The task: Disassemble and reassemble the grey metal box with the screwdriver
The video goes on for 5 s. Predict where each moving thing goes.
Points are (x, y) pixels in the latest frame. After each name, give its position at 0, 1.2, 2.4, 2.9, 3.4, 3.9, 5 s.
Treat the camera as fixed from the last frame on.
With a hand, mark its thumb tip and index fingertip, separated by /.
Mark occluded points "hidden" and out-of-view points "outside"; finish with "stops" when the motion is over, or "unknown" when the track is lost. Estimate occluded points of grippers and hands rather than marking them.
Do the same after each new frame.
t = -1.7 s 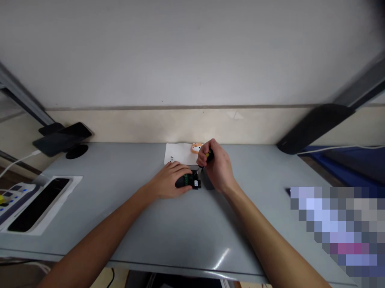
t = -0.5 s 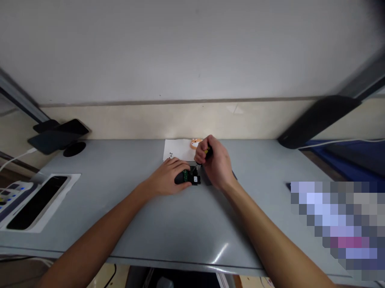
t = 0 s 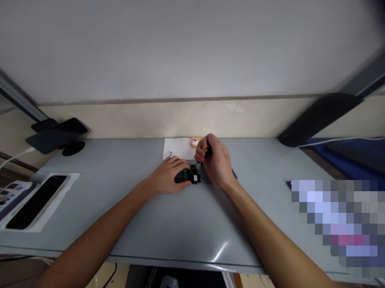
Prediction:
black and yellow screwdriver: (207, 152) (208, 154) (206, 154) (207, 154) (220, 146) (226, 145) (239, 142)
left hand: (191, 183)/(193, 172) (191, 184)/(194, 172) (191, 184)/(194, 171) (191, 185)/(195, 169) (193, 180)/(195, 167) (187, 161)/(187, 162) (195, 182)/(197, 167)
right hand: (208, 134)/(207, 150) (206, 136)/(206, 150) (207, 135)/(205, 152) (207, 135)/(207, 152) (226, 125)/(222, 144) (238, 122)/(230, 141) (250, 120)/(244, 139)

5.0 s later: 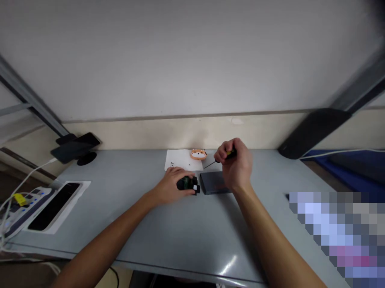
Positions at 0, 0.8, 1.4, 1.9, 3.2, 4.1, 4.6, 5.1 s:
black and yellow screwdriver: (228, 155) (220, 158) (193, 169) (200, 164) (214, 160) (246, 152) (219, 173) (208, 173)
green circuit board: (191, 184) (191, 178) (209, 220) (204, 214) (194, 205) stops
grey metal box cover: (215, 183) (215, 183) (215, 183) (215, 183) (215, 183) (215, 183) (211, 183) (202, 179)
left hand: (194, 192)/(195, 177) (198, 193)/(196, 170) (216, 233)/(213, 211) (209, 225)/(209, 204) (187, 177)/(185, 175) (189, 166)/(187, 167) (180, 189)/(185, 181) (172, 180)/(179, 183)
right hand: (235, 137)/(232, 153) (232, 142)/(228, 155) (198, 153)/(196, 164) (208, 149)/(209, 158) (222, 146)/(224, 155) (260, 137)/(256, 149) (210, 179)/(211, 176) (201, 177)/(202, 176)

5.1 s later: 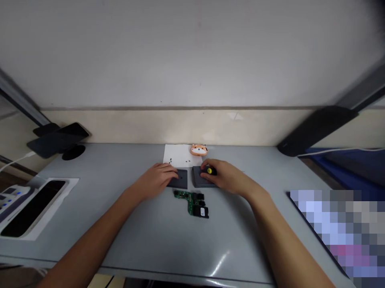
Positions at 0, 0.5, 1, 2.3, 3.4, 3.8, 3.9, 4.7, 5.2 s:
black and yellow screwdriver: (211, 170) (211, 171) (211, 170) (211, 170) (217, 169) (216, 165) (212, 181) (198, 200) (201, 196)
left hand: (171, 177)/(179, 180) (189, 194)/(193, 195) (189, 193)/(191, 192) (165, 172)/(172, 175) (160, 168)/(164, 171) (152, 170)/(150, 174) (152, 170)/(149, 176) (142, 150)/(147, 142) (151, 162)/(161, 155)
right hand: (204, 174)/(203, 173) (203, 175)/(204, 174) (204, 173)/(203, 169) (203, 174)/(203, 169) (208, 174)/(209, 171) (207, 174)/(202, 163) (204, 189)/(196, 177) (197, 218)/(186, 196) (196, 212)/(185, 194)

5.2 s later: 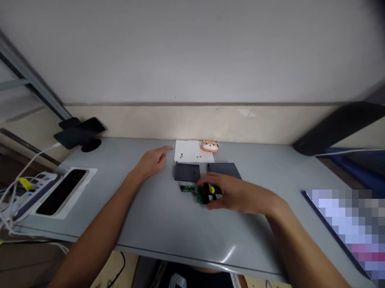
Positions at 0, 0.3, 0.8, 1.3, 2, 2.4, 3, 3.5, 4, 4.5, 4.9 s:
black and yellow screwdriver: (214, 190) (214, 175) (206, 180) (208, 179) (207, 182) (211, 176) (245, 156) (228, 155) (219, 157) (226, 153) (229, 154)
green circuit board: (202, 193) (199, 170) (193, 174) (193, 174) (192, 177) (194, 178) (197, 179) stops
grey metal box base tray: (187, 172) (187, 174) (185, 178) (185, 176) (185, 178) (187, 179) (189, 181) stops
left hand: (164, 156)/(173, 150) (178, 164)/(177, 162) (179, 169)/(176, 171) (179, 167)/(182, 167) (178, 170)/(179, 170) (185, 165)/(187, 165) (201, 189)/(206, 174) stops
right hand: (209, 204)/(198, 187) (207, 180)/(200, 170) (199, 183)/(195, 176) (200, 182)/(198, 177) (199, 185)/(197, 178) (206, 178)/(197, 169) (262, 142)/(243, 147) (231, 144)/(226, 153) (218, 148)/(215, 154) (234, 140)/(224, 152) (242, 140)/(229, 151)

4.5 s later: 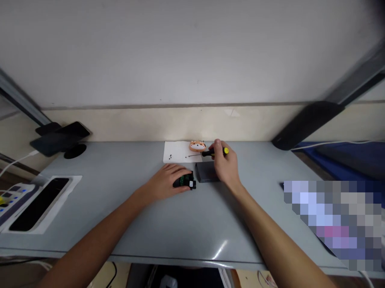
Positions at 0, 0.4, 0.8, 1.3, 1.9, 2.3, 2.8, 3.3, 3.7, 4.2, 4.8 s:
green circuit board: (187, 180) (187, 180) (186, 179) (186, 179) (186, 179) (186, 178) (185, 180) (184, 182) (181, 186) (182, 186) (184, 184)
left hand: (190, 189)/(193, 175) (189, 187)/(192, 175) (179, 175)/(183, 168) (170, 175)/(173, 172) (170, 173)/(173, 173) (169, 174)/(172, 174) (170, 175)/(172, 175) (170, 175)/(174, 174) (172, 175)/(175, 176) stops
right hand: (217, 139)/(209, 151) (225, 139)/(214, 150) (223, 140)/(213, 150) stops

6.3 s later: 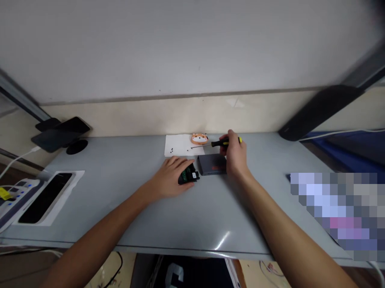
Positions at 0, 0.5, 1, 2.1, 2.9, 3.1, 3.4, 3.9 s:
black and yellow screwdriver: (220, 143) (219, 144) (219, 146) (217, 147) (214, 149) (215, 149) (213, 145) (208, 146)
tiny black screw: (192, 147) (191, 149) (187, 156) (183, 156) hidden hidden hidden hidden
left hand: (194, 183)/(197, 162) (191, 182)/(196, 166) (184, 162)/(184, 158) (182, 160)/(183, 159) (182, 162)/(183, 162) (182, 162)/(183, 162) (185, 163)/(185, 165) (187, 169)/(188, 161)
right hand: (229, 130)/(222, 140) (230, 131)/(221, 140) (228, 132)/(222, 142) (226, 134)/(218, 145) (223, 134)/(216, 147) (222, 133)/(216, 147) (215, 132)/(216, 137) (212, 137)/(211, 137)

